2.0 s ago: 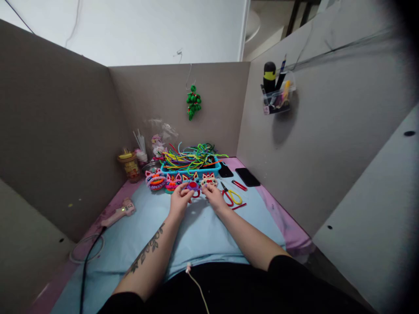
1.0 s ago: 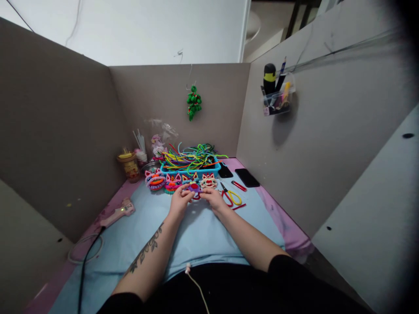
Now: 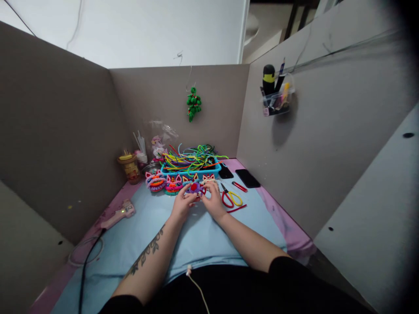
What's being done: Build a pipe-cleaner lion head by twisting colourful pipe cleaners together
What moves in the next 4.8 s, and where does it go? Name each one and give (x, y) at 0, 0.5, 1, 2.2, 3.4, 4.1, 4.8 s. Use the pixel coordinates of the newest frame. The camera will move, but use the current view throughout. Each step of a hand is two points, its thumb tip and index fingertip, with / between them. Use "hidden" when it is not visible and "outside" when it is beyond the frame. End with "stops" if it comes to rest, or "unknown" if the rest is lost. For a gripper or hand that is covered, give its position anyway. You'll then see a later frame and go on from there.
left hand: (197, 194)/(192, 185) (198, 194)/(193, 185) (200, 195)/(192, 184) (199, 194)/(195, 190) (196, 192)/(190, 183) (197, 198)/(197, 195) (197, 197)/(199, 196)
right hand: (202, 194)/(203, 187) (201, 194)/(199, 190) (203, 189)/(202, 193) (205, 188)/(204, 189) (200, 192)/(200, 193) (204, 194)/(200, 187) (201, 197)/(201, 198)

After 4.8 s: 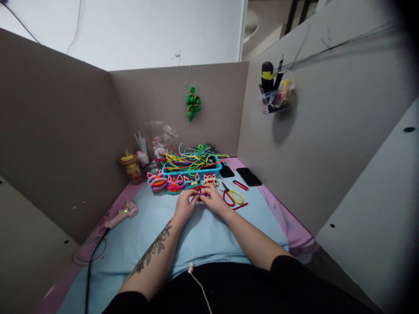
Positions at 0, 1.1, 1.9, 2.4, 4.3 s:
left hand: (198, 196)/(200, 196) (200, 198)/(204, 197) (199, 195)/(196, 190) (199, 194)/(195, 192) (199, 193)/(189, 192)

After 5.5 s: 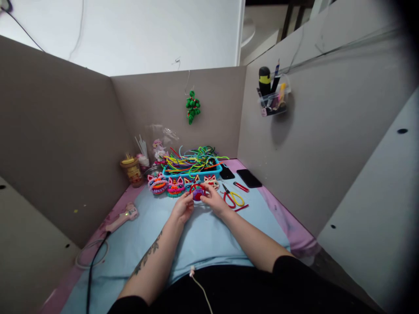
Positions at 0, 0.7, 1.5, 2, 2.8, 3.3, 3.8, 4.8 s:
left hand: (195, 193)/(190, 193) (198, 195)/(196, 191) (197, 197)/(190, 184) stops
right hand: (200, 197)/(201, 185) (207, 198)/(205, 190) (204, 194)/(204, 187) (207, 189)/(209, 190) (203, 193)/(204, 196) (201, 195)/(203, 197) (203, 191)/(202, 196) (217, 184)/(219, 183)

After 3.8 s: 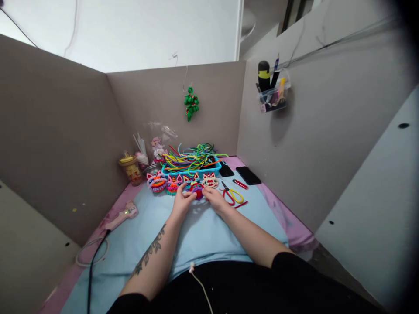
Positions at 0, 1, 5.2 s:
right hand: (202, 189)/(201, 194) (216, 182)/(218, 181) (176, 163)/(174, 164)

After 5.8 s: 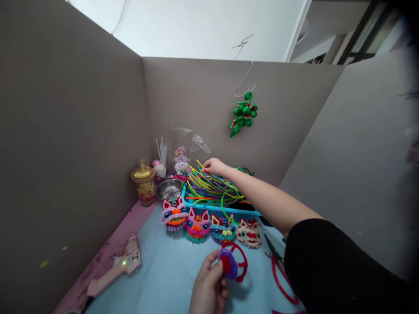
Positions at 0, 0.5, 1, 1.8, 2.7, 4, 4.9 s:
purple and red pipe-cleaner frame: (232, 263) (229, 259) (226, 249) (242, 277) (246, 276) (251, 282) (245, 275)
long yellow pipe cleaner: (208, 177) (211, 136) (250, 221) (317, 304) outside outside outside
left hand: (224, 258)/(220, 253) (223, 256)/(218, 249) (227, 259)/(216, 236) (241, 274)/(234, 254) (250, 287)/(244, 262) (255, 288)/(244, 263) (252, 289)/(250, 273)
right hand: (202, 172)/(204, 173) (221, 118)/(216, 120) (264, 224)/(254, 218) (264, 274)/(249, 266) (257, 276)/(252, 278) (261, 284)/(255, 282) (254, 282)/(247, 281)

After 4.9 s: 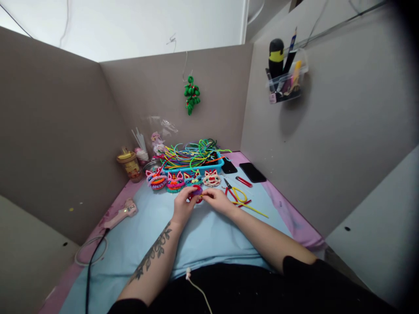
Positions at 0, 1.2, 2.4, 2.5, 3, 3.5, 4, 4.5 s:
purple and red pipe-cleaner frame: (196, 193) (198, 193) (192, 189) (189, 188) (174, 184) (189, 189) (196, 192) (200, 201)
long yellow pipe cleaner: (240, 202) (208, 199) (221, 198) (225, 199) (202, 191) (217, 198) (236, 206) (252, 218)
left hand: (198, 196)/(197, 190) (199, 198)/(201, 192) (193, 191)/(189, 184) (189, 189)/(183, 183) (171, 184)/(166, 180) (187, 188)/(182, 184) (198, 194)/(195, 189) (199, 201)/(202, 196)
right hand: (203, 196)/(200, 197) (202, 199)/(203, 198) (218, 181)/(213, 180) (227, 183)/(223, 183) (223, 215)/(222, 212) (218, 191)/(214, 176) (200, 195)/(199, 195) (205, 200)/(203, 202)

